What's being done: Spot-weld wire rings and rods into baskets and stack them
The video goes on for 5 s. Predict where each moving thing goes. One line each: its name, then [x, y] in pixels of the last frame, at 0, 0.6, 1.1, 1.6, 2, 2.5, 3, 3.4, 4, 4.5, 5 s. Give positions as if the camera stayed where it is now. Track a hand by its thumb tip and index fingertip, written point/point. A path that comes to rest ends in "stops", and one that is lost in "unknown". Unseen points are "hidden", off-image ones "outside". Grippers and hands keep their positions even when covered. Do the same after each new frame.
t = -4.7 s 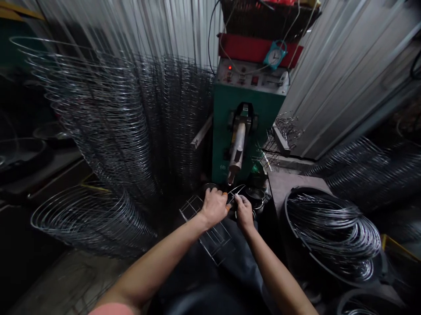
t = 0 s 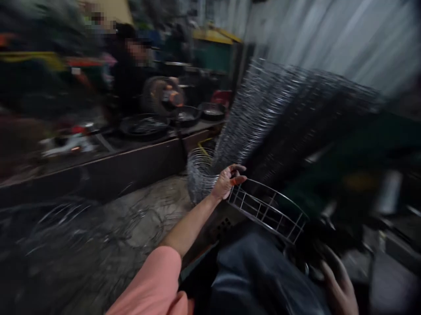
curved wire grid basket: [266, 210] [324, 279] [317, 295] [322, 287] [316, 293] [306, 272] [308, 277] [292, 243] [312, 242] [313, 239] [313, 238]
U-shaped wire handle: hidden hidden hidden outside hidden [374, 311] [365, 283] [360, 263] [340, 261] [350, 250] [348, 249]
left hand: [247, 178]/[244, 170] [301, 230]/[297, 221] [337, 302]/[315, 273] [330, 291]/[314, 268] [329, 285]/[317, 267] [305, 227]/[314, 248] [320, 261]/[314, 262] [306, 250]/[299, 240] [325, 235]/[313, 231] [328, 231]/[316, 226] [329, 230]/[317, 226]

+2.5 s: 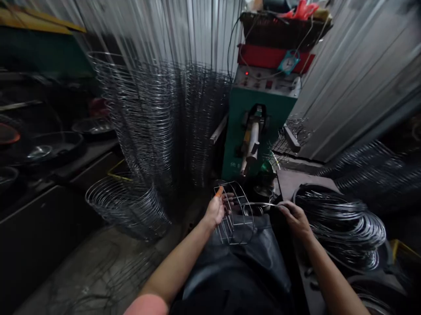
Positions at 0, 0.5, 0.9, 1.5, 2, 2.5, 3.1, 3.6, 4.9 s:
curved wire grid basket: [234, 214] [234, 216] [218, 203] [232, 191] [233, 189] [233, 188] [231, 188] [231, 189] [232, 184]
U-shaped wire handle: [263, 205] [256, 193] [251, 185] [252, 190] [253, 180] [253, 180] stops
left hand: [221, 186]/[233, 195] [236, 200]/[237, 203] [226, 200]/[224, 197] [235, 182]/[231, 183] [236, 178]/[232, 179] [237, 177]/[233, 178] [237, 175]/[233, 177] stops
right hand: [280, 205]/[277, 208] [241, 207]/[238, 207] [269, 188]/[266, 188] [262, 193]/[264, 194] [261, 184]/[261, 184] [264, 182]/[262, 182] [263, 181]/[261, 181] [262, 180]/[260, 181] [257, 182]/[255, 183]

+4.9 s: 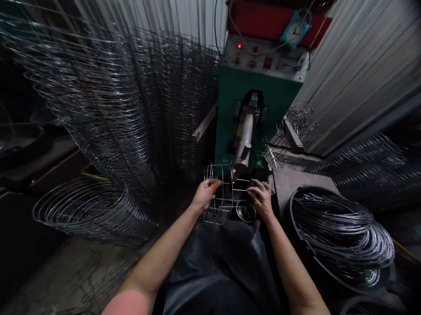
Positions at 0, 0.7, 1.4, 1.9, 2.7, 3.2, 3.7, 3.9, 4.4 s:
curved wire grid basket: [218, 194] [219, 191] [209, 209] [204, 234] [213, 234] [218, 221] [210, 224] stops
U-shaped wire handle: [245, 185] [244, 179] [239, 209] [233, 183] [257, 216] [257, 216] [252, 216] [252, 217] [244, 222]
left hand: [223, 181]/[219, 182] [225, 175]/[220, 177] [206, 199]/[206, 199] [190, 224]/[196, 228] [212, 260]/[206, 228] [220, 247]/[212, 220] [207, 243]/[202, 223] [207, 241]/[203, 223] [206, 234]/[204, 226]

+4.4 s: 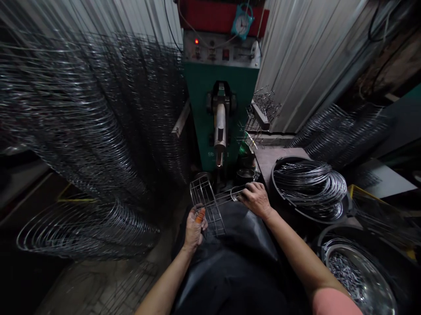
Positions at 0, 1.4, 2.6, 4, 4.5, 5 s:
curved wire grid basket: [207, 205] [211, 183] [211, 180] [210, 174] [212, 178] [211, 188]
U-shaped wire handle: [234, 193] [229, 171] [229, 168] [227, 165] [228, 168] [232, 172]
left hand: [204, 209]/[201, 206] [210, 172]/[206, 177] [209, 167]/[204, 174] [208, 161]/[204, 167] [208, 164]/[204, 171] [206, 176]/[203, 181]
right hand: [238, 196]/[242, 193] [229, 166]/[229, 168] [227, 169]/[228, 170] [224, 162]/[226, 164] [224, 165]/[226, 167] [236, 167]/[236, 165]

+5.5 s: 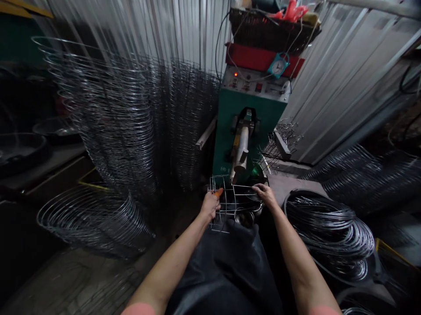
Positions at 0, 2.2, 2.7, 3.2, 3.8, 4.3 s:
curved wire grid basket: [222, 203] [182, 253] hidden hidden [219, 289] [220, 290]
U-shaped wire handle: [247, 192] [223, 173] [226, 191] [226, 194] [232, 194] [231, 192]
left hand: [224, 188]/[218, 192] [214, 181]/[217, 179] [220, 192]/[222, 191] [210, 198]/[216, 195] [222, 193]/[226, 189] [224, 194]/[228, 190]

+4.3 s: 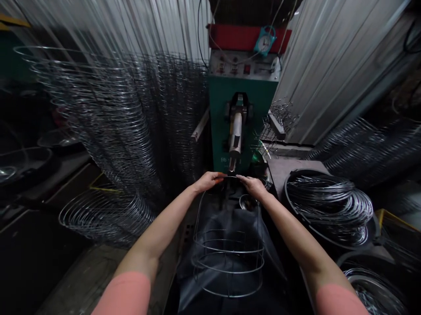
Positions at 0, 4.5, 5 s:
curved wire grid basket: [228, 262] [214, 219] [206, 222]
U-shaped wire handle: [231, 178] [236, 190] [230, 193]
left hand: [223, 180]/[227, 176] [212, 224]/[202, 217] [204, 230]/[196, 224]
right hand: [242, 182]/[236, 176] [355, 269]/[348, 272] [238, 193]/[239, 198]

